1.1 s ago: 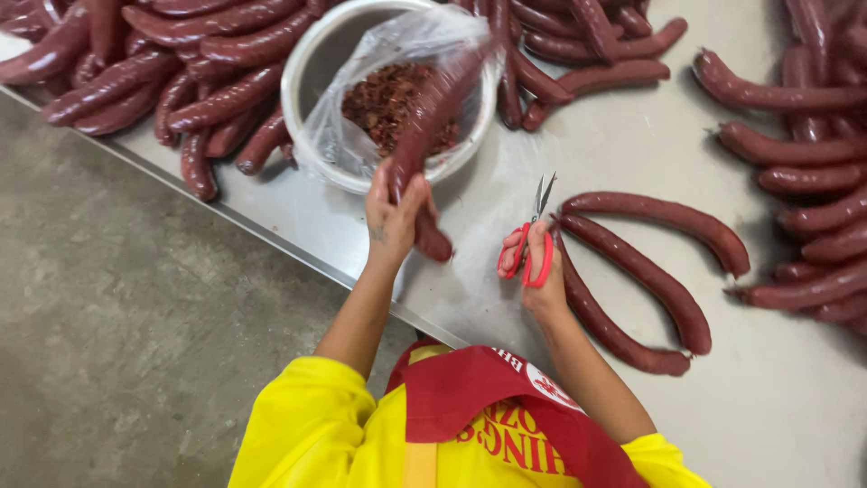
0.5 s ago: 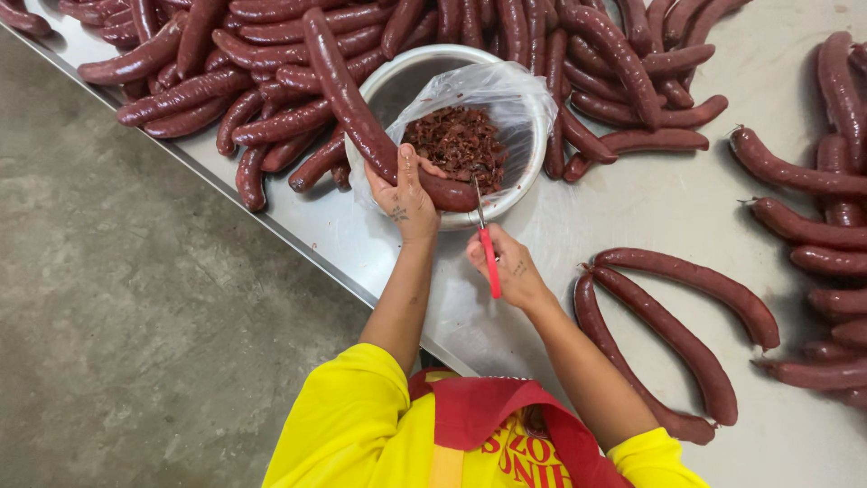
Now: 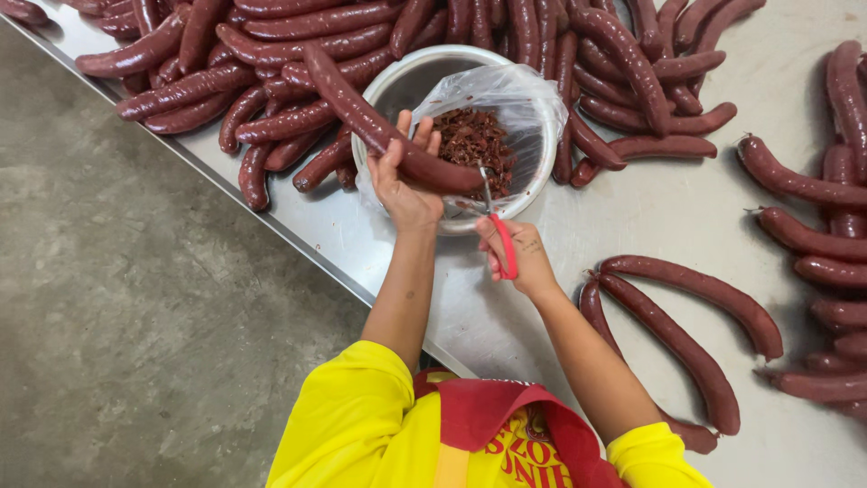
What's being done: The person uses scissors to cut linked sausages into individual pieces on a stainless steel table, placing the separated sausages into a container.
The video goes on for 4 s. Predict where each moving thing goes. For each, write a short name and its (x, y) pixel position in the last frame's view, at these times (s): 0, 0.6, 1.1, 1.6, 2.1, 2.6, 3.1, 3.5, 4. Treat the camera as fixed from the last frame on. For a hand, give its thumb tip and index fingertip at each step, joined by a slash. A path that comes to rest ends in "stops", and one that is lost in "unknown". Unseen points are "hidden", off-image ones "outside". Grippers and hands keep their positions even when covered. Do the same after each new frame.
red-handled scissors: (496, 225) (481, 218) (495, 222) (605, 259) (836, 406) (635, 344) (540, 261) (507, 198) (508, 211)
dark red sausage: (377, 133) (393, 167) (378, 159) hidden hidden hidden hidden hidden hidden
dark red sausage: (610, 347) (610, 347) (610, 347) (610, 347) (629, 352) (553, 242) (476, 231) (378, 194) (443, 260)
left hand: (393, 145)/(381, 128) (379, 132)/(390, 150) (385, 124)/(378, 138) unknown
right hand: (479, 223)/(481, 249) (455, 235)/(494, 210) (476, 230)/(495, 236) (587, 250)/(571, 267) (843, 411)/(768, 387) (654, 336)/(616, 350) (525, 266)/(532, 280) (492, 196)/(492, 217) (492, 216)/(498, 227)

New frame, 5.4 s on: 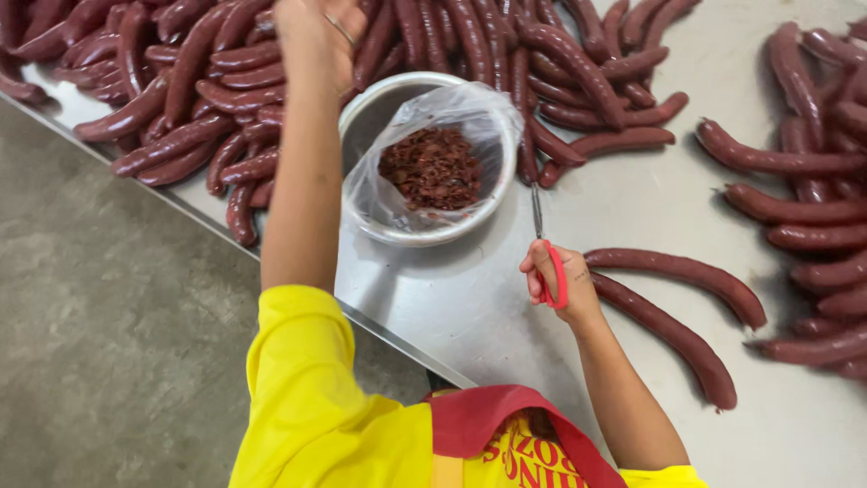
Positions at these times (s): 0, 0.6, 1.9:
red-handled scissors: (545, 249) (842, 382) (526, 282)
dark red sausage: (673, 332) (657, 316) (410, 222)
left hand: outside (654, 333)/(676, 314) (427, 207)/(409, 202)
right hand: (538, 242)/(527, 272) outside/(774, 371) (516, 276)/(513, 303)

